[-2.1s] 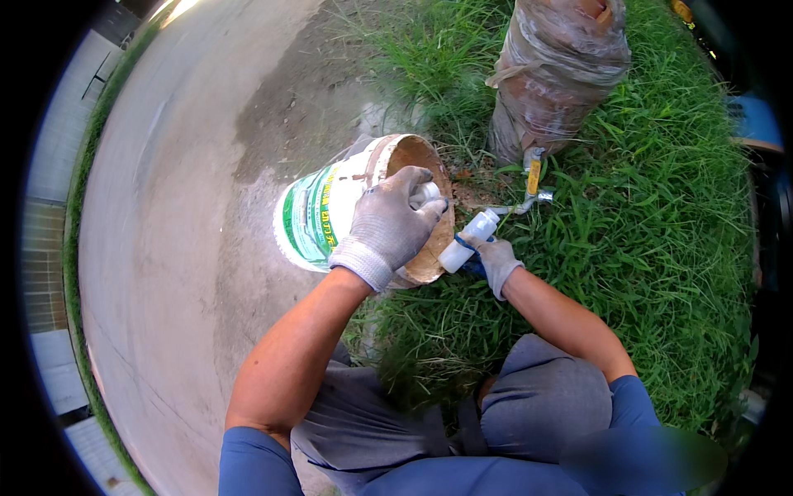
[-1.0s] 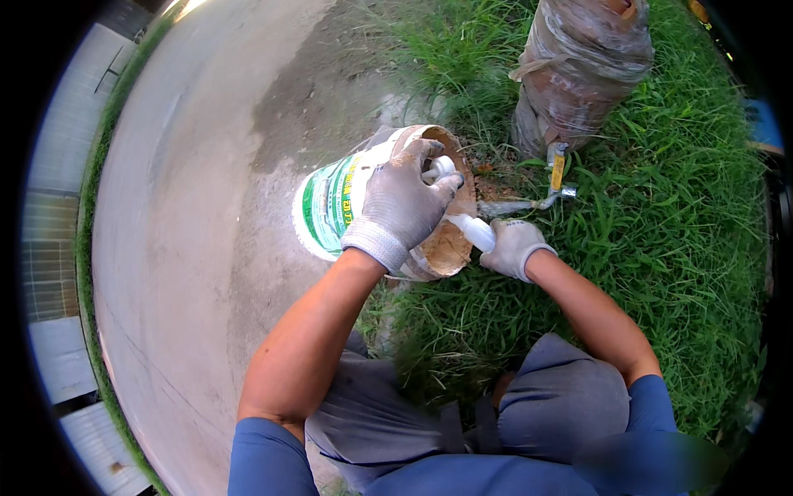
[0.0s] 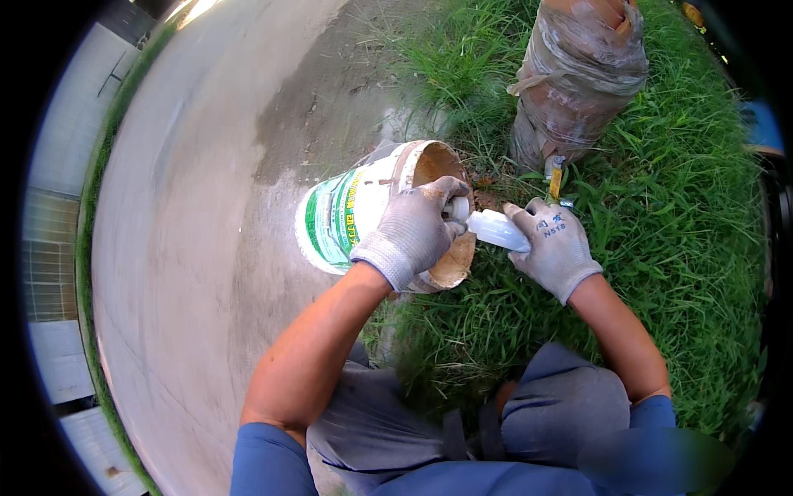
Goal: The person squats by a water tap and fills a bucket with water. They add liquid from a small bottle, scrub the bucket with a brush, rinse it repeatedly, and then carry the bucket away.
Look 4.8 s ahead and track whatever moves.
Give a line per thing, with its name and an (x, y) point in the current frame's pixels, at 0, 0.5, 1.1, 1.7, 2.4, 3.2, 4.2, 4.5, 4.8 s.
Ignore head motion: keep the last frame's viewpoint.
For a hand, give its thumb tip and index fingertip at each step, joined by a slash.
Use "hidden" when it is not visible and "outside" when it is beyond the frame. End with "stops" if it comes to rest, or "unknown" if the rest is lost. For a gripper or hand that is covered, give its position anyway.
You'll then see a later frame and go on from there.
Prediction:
small white squeeze bottle: (499, 231) (542, 228) (526, 242) (551, 270) (542, 285) (550, 247) (539, 262) (548, 274) (536, 241)
white nozzle cap: (458, 208) (484, 203) (485, 228) (496, 211) (497, 218) (498, 229) (502, 250) (503, 234) (504, 218)
left hand: (458, 228)/(459, 195) (485, 227)/(490, 186) (487, 250)/(495, 213) (493, 224)/(495, 199) (489, 228)/(493, 200) (496, 250)/(503, 210) (494, 272)/(511, 237) (507, 263)/(537, 219) (506, 215)/(490, 214)
right hand: (521, 251)/(514, 213) (552, 257)/(557, 201) (542, 266)/(536, 215) (558, 293)/(562, 255) (546, 310)/(552, 271) (558, 274)/(563, 227) (544, 285)/(542, 242) (551, 272)/(532, 268) (529, 270)/(543, 219)

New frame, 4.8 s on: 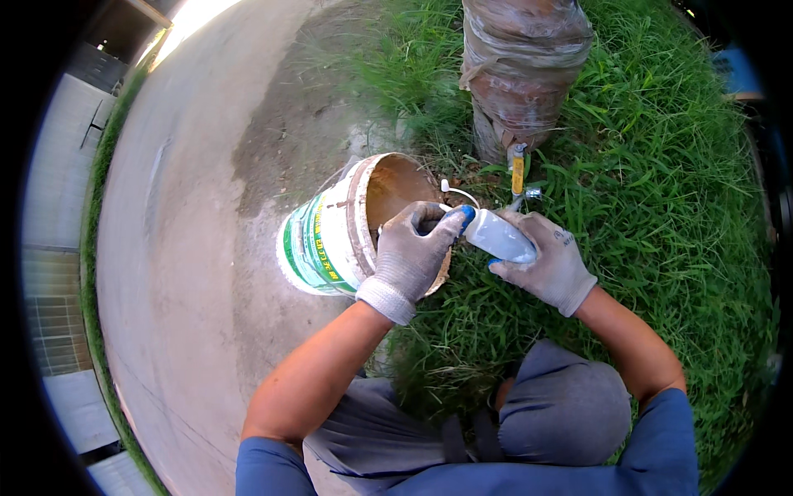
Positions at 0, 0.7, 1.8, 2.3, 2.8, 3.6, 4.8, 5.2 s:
small white squeeze bottle: (502, 237) (489, 244) (495, 244) (498, 250) (487, 251) (589, 251) (590, 229) (590, 229)
white nozzle cap: (463, 219) (460, 223) (476, 229) (490, 246) (472, 230) (595, 217) stops
left hand: (463, 217)/(450, 217) (477, 243)/(462, 208) (480, 254)/(467, 217) (487, 268)/(489, 222) (480, 252)/(474, 226) (458, 239)/(450, 217) (369, 221)/(338, 191) (371, 228)/(338, 195)
right hand: (499, 268)/(506, 213) (480, 278)/(489, 232) (483, 272)/(496, 222) (484, 280)/(488, 233) (477, 284)/(486, 245) (576, 241)/(581, 244) (528, 198)/(534, 199) (518, 200)/(514, 181)

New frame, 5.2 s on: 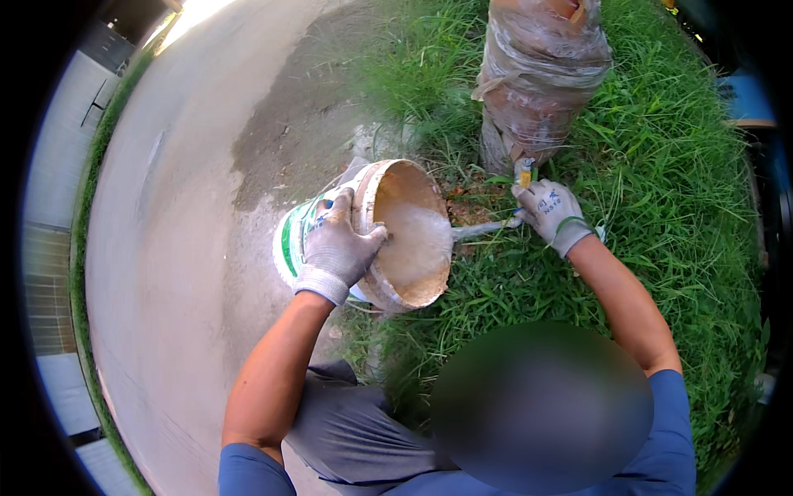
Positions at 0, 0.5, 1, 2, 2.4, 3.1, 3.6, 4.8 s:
white and green plastic bucket: (368, 236) (359, 241) (324, 244) (305, 240) (307, 228) (324, 227) (343, 213) (622, 265)
yellow tap lever: (524, 177) (511, 165) (497, 154) stops
left hand: (377, 232)/(346, 195) (340, 234)/(314, 200) (257, 267)/(237, 251) (241, 258)/(237, 251) (237, 224)/(231, 224) (256, 230)/(246, 230) (285, 196)/(262, 203) (495, 237)/(490, 271)
right hand: (522, 215)/(521, 196) (458, 151)/(469, 143) (419, 240)/(430, 249) (420, 239)/(422, 259) (404, 240)/(405, 255) (416, 248)/(417, 257) (355, 268)/(364, 226) (724, 305)/(717, 287)

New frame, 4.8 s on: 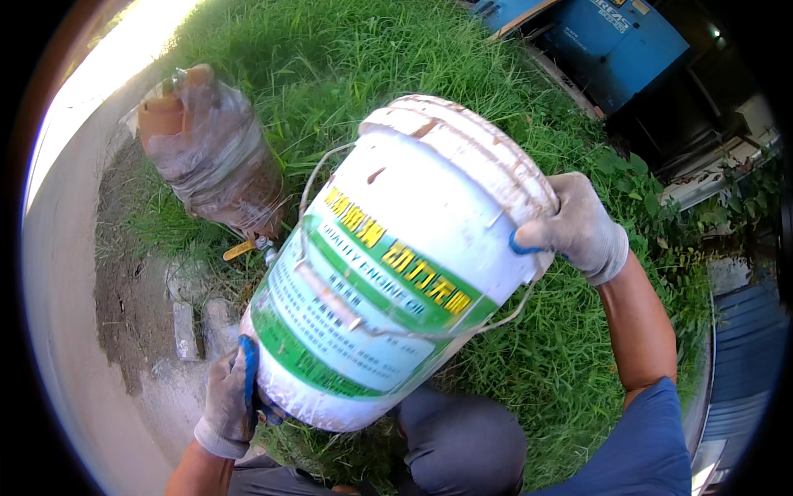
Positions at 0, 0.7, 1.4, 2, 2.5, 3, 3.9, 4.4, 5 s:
white and green plastic bucket: (396, 263) (504, 207) (492, 216) (347, 286) (222, 408) (203, 369) (210, 365) (210, 378) (222, 372)
crumpled whitish rag: hidden hidden hidden hidden (501, 268) (501, 268) (522, 240) (336, 299) (232, 375)
left hand: (244, 335)/(272, 355) (496, 155)/(479, 189) (479, 177)/(463, 231) (204, 321)/(224, 345) (140, 405)/(150, 410) (171, 400)/(163, 396) (171, 393)/(164, 382) (182, 399)/(165, 398) (193, 398)/(175, 392)
right hand: (507, 233)/(504, 213) (605, 183)/(582, 176) (603, 166)/(576, 161) (496, 157)/(499, 207) (207, 442)/(223, 427) (234, 448)/(237, 429) (528, 246)/(532, 246) (357, 318)/(358, 305) (306, 353)/(308, 342)

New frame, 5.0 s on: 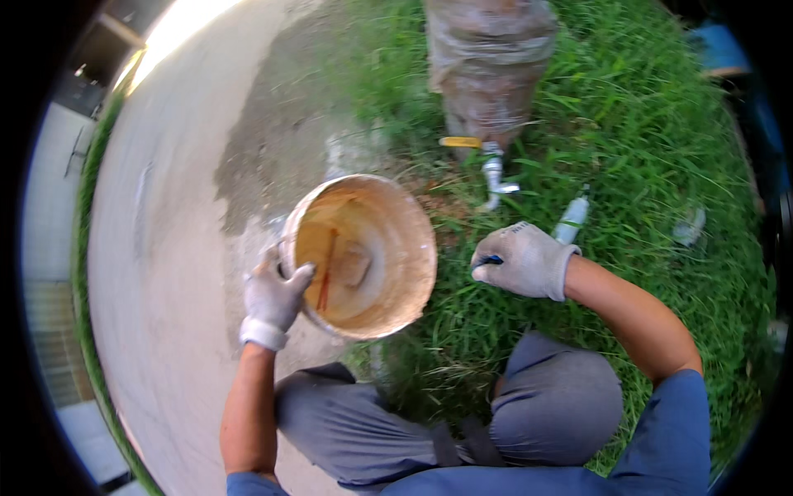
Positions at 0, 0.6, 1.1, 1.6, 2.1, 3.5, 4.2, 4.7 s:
white and green plastic bucket: (358, 257) (348, 252) (340, 252) (348, 253) (350, 253) (362, 242) (369, 243) (373, 255)
yellow tap lever: (461, 143) (461, 143) (461, 143) (461, 143) (461, 143) (446, 141) (489, 172) (489, 172)
worn paint-stained brush bundle: (689, 227) (689, 227) (688, 228) (696, 243) (583, 211) hidden hidden (359, 286)
left hand: (309, 271)/(288, 257) (281, 266)/(280, 237) (271, 259)/(274, 231) (282, 258)/(281, 232) (294, 258)/(283, 242) (391, 218)/(338, 205) (376, 228)/(339, 211) (347, 250)/(320, 238)
right hand: (479, 275)/(481, 265) (685, 256)/(688, 260) (684, 228)/(688, 237) (696, 254)/(700, 264) (602, 253)/(617, 237) (442, 150)/(446, 135) (481, 222)/(495, 219) (442, 328)/(450, 319)

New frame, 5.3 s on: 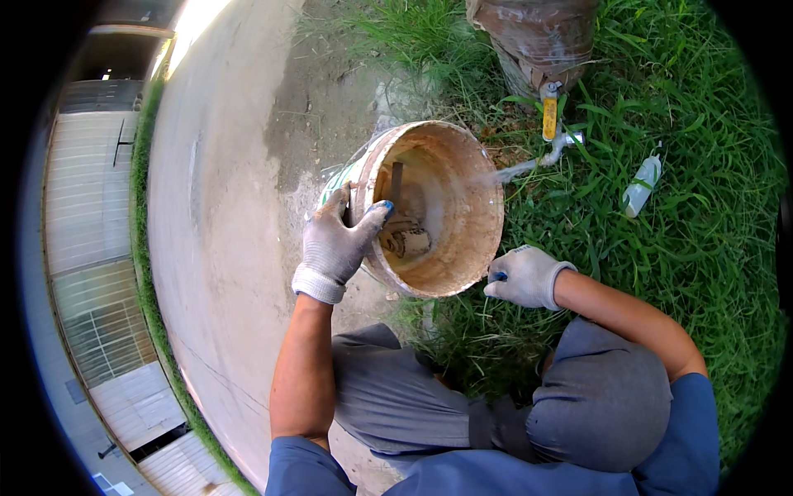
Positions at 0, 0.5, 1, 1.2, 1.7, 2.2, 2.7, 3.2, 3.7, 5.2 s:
white and green plastic bucket: (419, 210) (418, 211) (418, 215) (418, 214) (412, 212) (408, 211) (409, 212) (407, 212) (401, 202) (405, 205)
small white squeeze bottle: (642, 186) (642, 186) (642, 186) (642, 186) (642, 186) (642, 186) (642, 186) (642, 186) (642, 186) (651, 171)
left hand: (382, 208)/(364, 198) (373, 202)/(356, 195) (364, 205)/(355, 209) (366, 203)/(356, 204) (378, 202)/(344, 189) (386, 208)/(348, 187) (385, 206)/(347, 185) (387, 204)/(346, 185) (402, 179)/(373, 181) (387, 193)/(362, 187)
right hand: (490, 292)/(498, 283) (487, 288)/(497, 278) (487, 288)/(495, 278) (487, 288)/(496, 278) (490, 271)/(496, 261) (601, 139)/(599, 137) (588, 151)/(592, 146) (585, 149)/(590, 144) (587, 157)/(595, 148) (630, 172)/(648, 181)

